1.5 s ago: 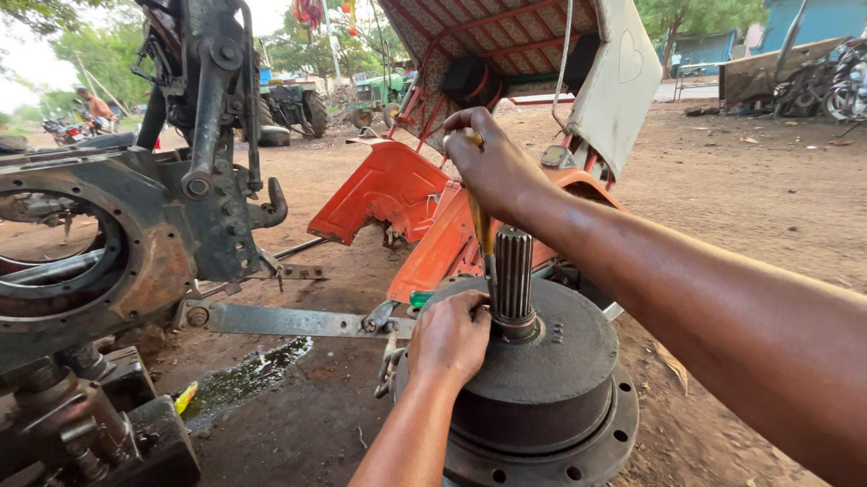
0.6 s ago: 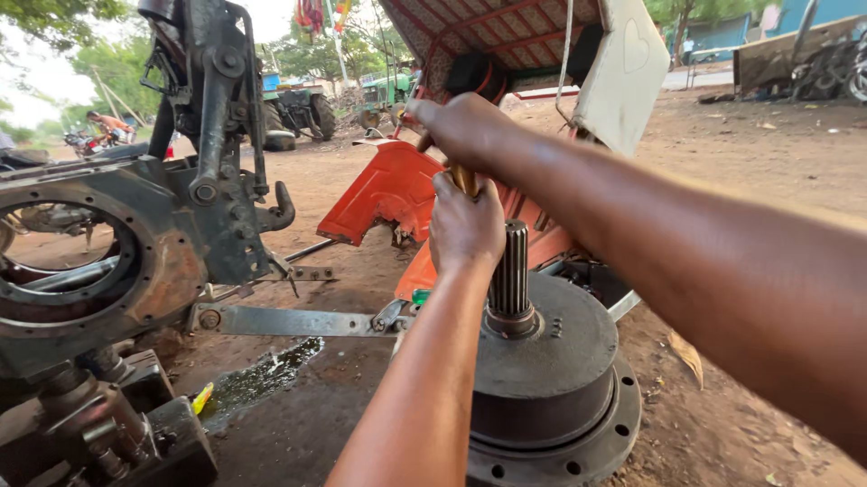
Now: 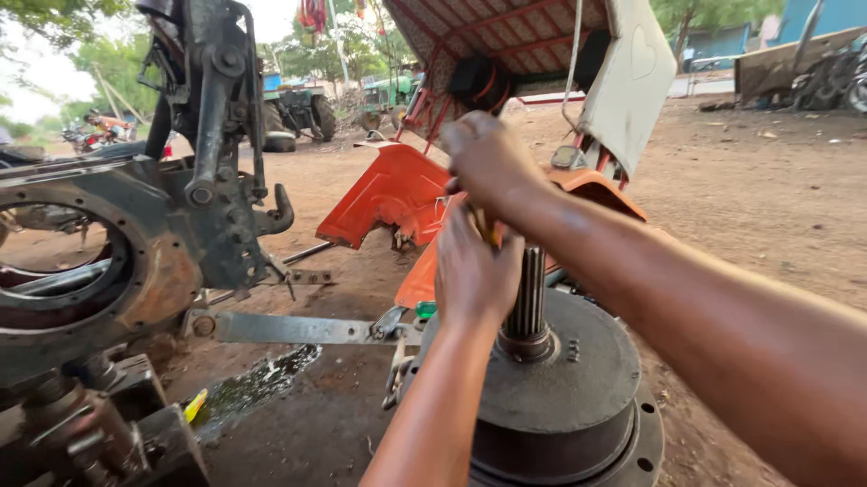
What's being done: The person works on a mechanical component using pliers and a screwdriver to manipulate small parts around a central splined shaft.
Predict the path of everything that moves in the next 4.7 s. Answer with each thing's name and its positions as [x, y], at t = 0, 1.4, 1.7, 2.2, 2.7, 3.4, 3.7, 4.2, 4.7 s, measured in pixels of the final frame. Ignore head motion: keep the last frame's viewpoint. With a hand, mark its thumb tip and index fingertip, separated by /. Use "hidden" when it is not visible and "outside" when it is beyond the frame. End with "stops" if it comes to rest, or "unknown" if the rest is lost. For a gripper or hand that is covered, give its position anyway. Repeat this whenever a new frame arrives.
yellow-handled pliers: [485, 225] [484, 234] [493, 233] [491, 231] [493, 232] [493, 225] [495, 229] [490, 228] [493, 240]
left hand: [514, 221]/[480, 204] [546, 347]/[513, 303] [545, 363]/[516, 322] [548, 360]/[514, 324] [551, 361]/[516, 324] [549, 357]/[513, 321] [551, 359]/[514, 326] [554, 358]/[516, 323] [556, 357]/[514, 319]

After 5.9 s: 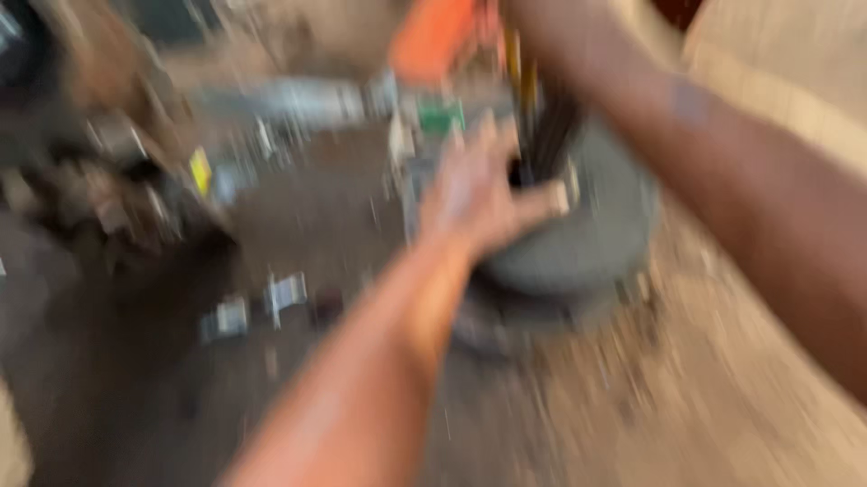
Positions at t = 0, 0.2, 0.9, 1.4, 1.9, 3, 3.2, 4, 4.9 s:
yellow-handled pliers: [519, 61] [499, 96] [517, 85] [516, 76] [517, 83] [511, 89] [505, 87] [499, 95] [494, 50]
left hand: [561, 202]/[512, 127] [545, 216]/[504, 155] [543, 254]/[501, 209] [542, 250]/[501, 200] [545, 251]/[500, 203] [550, 250]/[492, 199] [550, 251]/[492, 200] [547, 253]/[493, 203] [517, 207]/[505, 193]
right hand: [465, 24]/[467, 11] [468, 20]/[469, 18] outside [496, 12]/outside [481, 43]/outside [519, 80]/outside [514, 67]/outside [494, 74]/[462, 12] [444, 48]/outside

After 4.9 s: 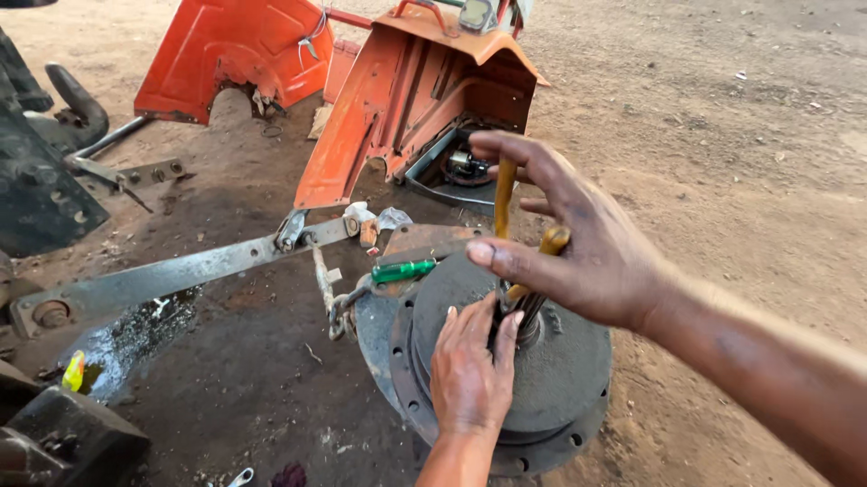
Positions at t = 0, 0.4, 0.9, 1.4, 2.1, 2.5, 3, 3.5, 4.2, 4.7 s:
yellow-handled pliers: [516, 243] [506, 250] [499, 249] [508, 231] [505, 239] [504, 251] [487, 233] [497, 243] [497, 248] [510, 245]
green-handled screwdriver: [419, 269] [419, 269] [419, 269] [419, 269] [419, 269] [419, 269] [419, 269] [425, 263] [269, 402] hidden
left hand: [513, 317]/[492, 296] [511, 319]/[494, 300] [507, 331]/[489, 304] [520, 338]/[490, 301] [522, 340]/[487, 304] [520, 340]/[486, 305] [390, 272]/[379, 248] [419, 278]/[417, 260] [208, 437]/[182, 409] unknown
right hand: [472, 250]/[480, 135] [503, 189]/[483, 162] [497, 188]/[474, 197] [482, 190]/[471, 129] [483, 216]/[470, 131] [497, 243]/[462, 156] [478, 238]/[446, 152] [482, 221]/[452, 144] [485, 223]/[459, 156] [499, 219]/[468, 156]

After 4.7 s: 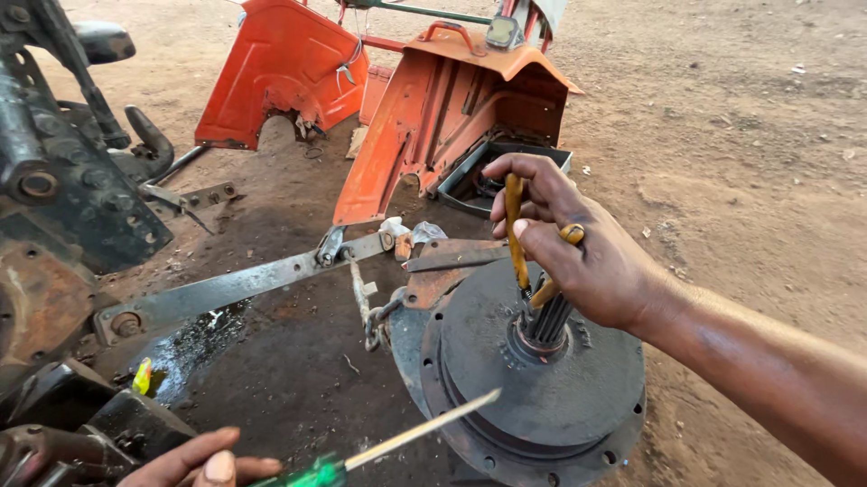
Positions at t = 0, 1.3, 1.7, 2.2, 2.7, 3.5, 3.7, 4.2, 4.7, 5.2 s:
yellow-handled pliers: [532, 254] [532, 249] [532, 249] [521, 247] [519, 256] [537, 256] [531, 242] [523, 261] [524, 260] [516, 249]
green-handled screwdriver: hidden [593, 362] [610, 357] [540, 378] [435, 411] [468, 338] [470, 331] [495, 337] [495, 339] [523, 338]
right hand: [521, 230]/[491, 172] [520, 211]/[495, 175] [515, 209]/[497, 179] [480, 217]/[471, 213] [475, 187]/[467, 195] [505, 191]/[501, 210] [486, 203]/[499, 187] [485, 236]/[501, 175] [496, 228]/[509, 180] [485, 247]/[492, 184]

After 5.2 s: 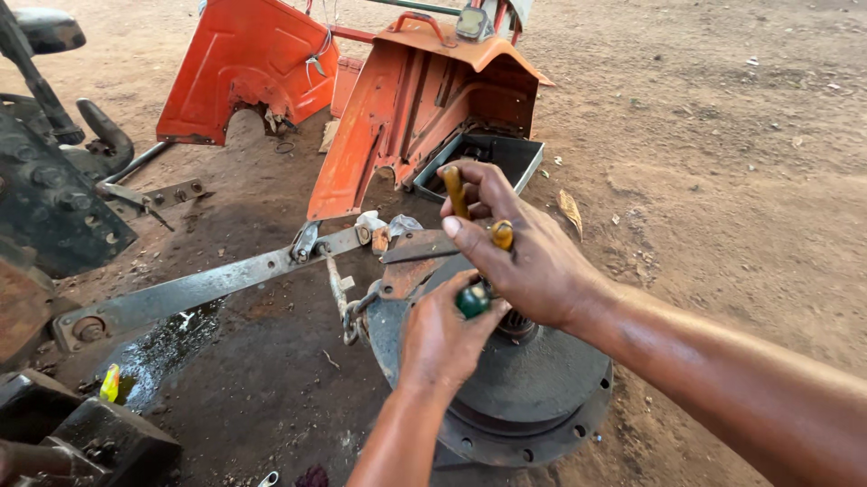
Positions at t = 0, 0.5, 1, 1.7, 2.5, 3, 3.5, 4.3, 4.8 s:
yellow-handled pliers: [478, 227] [458, 186] [488, 246] [488, 248] [481, 227] [495, 236] [493, 234] [486, 236] [456, 232]
green-handled screwdriver: [473, 300] [469, 300] [472, 302] [336, 296] [459, 340] [453, 325] [462, 323] [472, 338] [477, 334]
left hand: [507, 306]/[483, 274] [506, 301]/[484, 272] [509, 303]/[478, 274] [379, 253]/[386, 279] [469, 340]/[455, 323] [472, 324]/[467, 305] [479, 291]/[487, 281] [498, 314]/[496, 321] [497, 317]/[496, 324]
right hand: [447, 226]/[454, 166] [434, 183]/[439, 156] [472, 167]/[464, 178] [445, 154]/[443, 181] [449, 188]/[441, 140] [470, 197]/[455, 150] [475, 196]/[459, 156] [461, 194]/[459, 178] [438, 224]/[438, 212]

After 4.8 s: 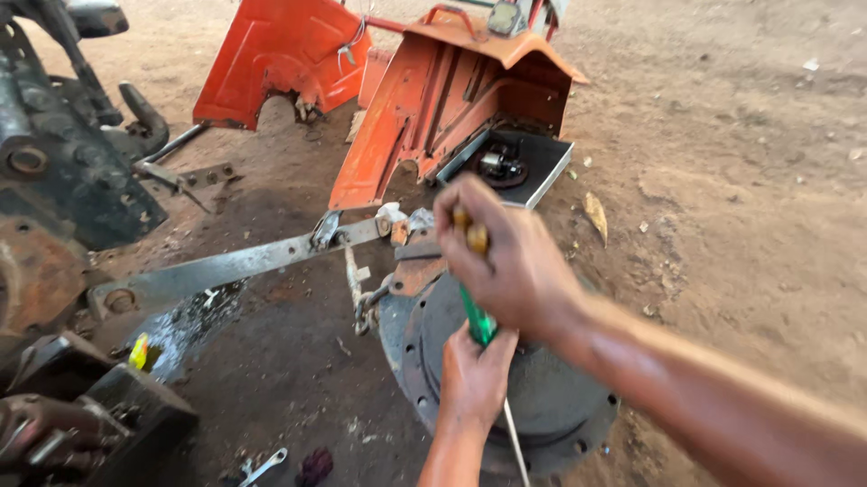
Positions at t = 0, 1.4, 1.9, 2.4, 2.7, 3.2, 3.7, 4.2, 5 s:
yellow-handled pliers: [473, 239] [499, 233] [504, 233] [444, 238] [443, 283] [560, 280] [527, 379] [504, 379] [431, 284]
green-handled screwdriver: [488, 342] [471, 339] [469, 345] [441, 283] [451, 303] [570, 234] [535, 261] [510, 264] [510, 259]
left hand: [510, 327]/[508, 333] [490, 321]/[493, 304] [490, 314]/[482, 283] [420, 239]/[450, 217] [394, 253]/[421, 217] [575, 288]/[537, 239] [539, 384]/[497, 296] [488, 395]/[488, 311] [470, 296]/[462, 269]
right hand: [454, 230]/[456, 218] [466, 186]/[461, 156] [467, 191]/[479, 138] [462, 330]/[472, 249] [500, 376]/[509, 359] [585, 314]/[580, 312] [576, 311]/[577, 295] [562, 311]/[561, 298] [566, 308]/[565, 297]

